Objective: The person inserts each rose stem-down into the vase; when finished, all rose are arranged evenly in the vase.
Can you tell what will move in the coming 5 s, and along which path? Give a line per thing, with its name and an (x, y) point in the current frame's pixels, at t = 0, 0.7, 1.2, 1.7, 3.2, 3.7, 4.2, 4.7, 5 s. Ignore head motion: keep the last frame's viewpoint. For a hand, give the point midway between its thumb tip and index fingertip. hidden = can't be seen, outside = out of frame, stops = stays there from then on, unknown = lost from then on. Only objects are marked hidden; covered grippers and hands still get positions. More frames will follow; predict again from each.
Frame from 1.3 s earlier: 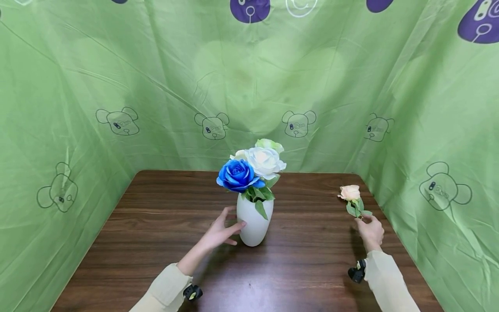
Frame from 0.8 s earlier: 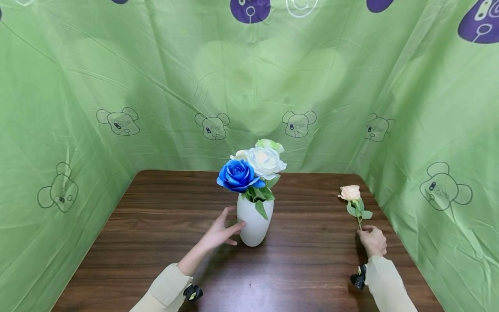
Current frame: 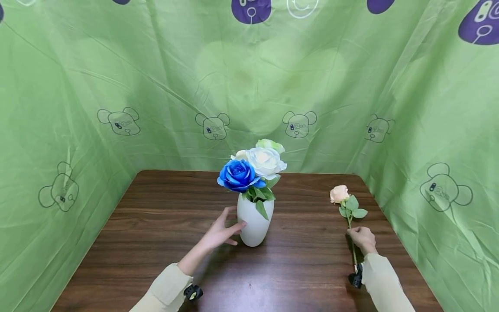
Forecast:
peach rose: (346, 210) (329, 192) (323, 175) (331, 156) (294, 156) (302, 158) (294, 158) (298, 160) (304, 161)
right hand: (352, 236) (328, 217) (316, 206) (310, 186) (270, 193) (271, 192) (268, 194) (271, 190) (276, 182)

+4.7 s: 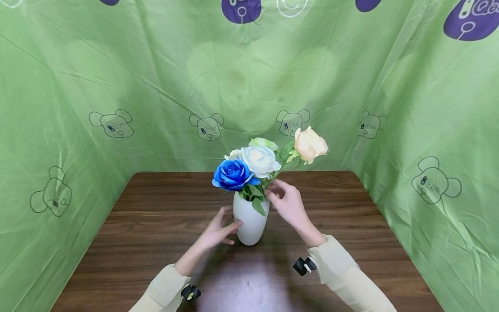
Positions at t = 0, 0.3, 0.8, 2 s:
peach rose: (292, 158) (297, 158) (289, 157) (276, 180)
right hand: (265, 189) (270, 180) (269, 179) (263, 198)

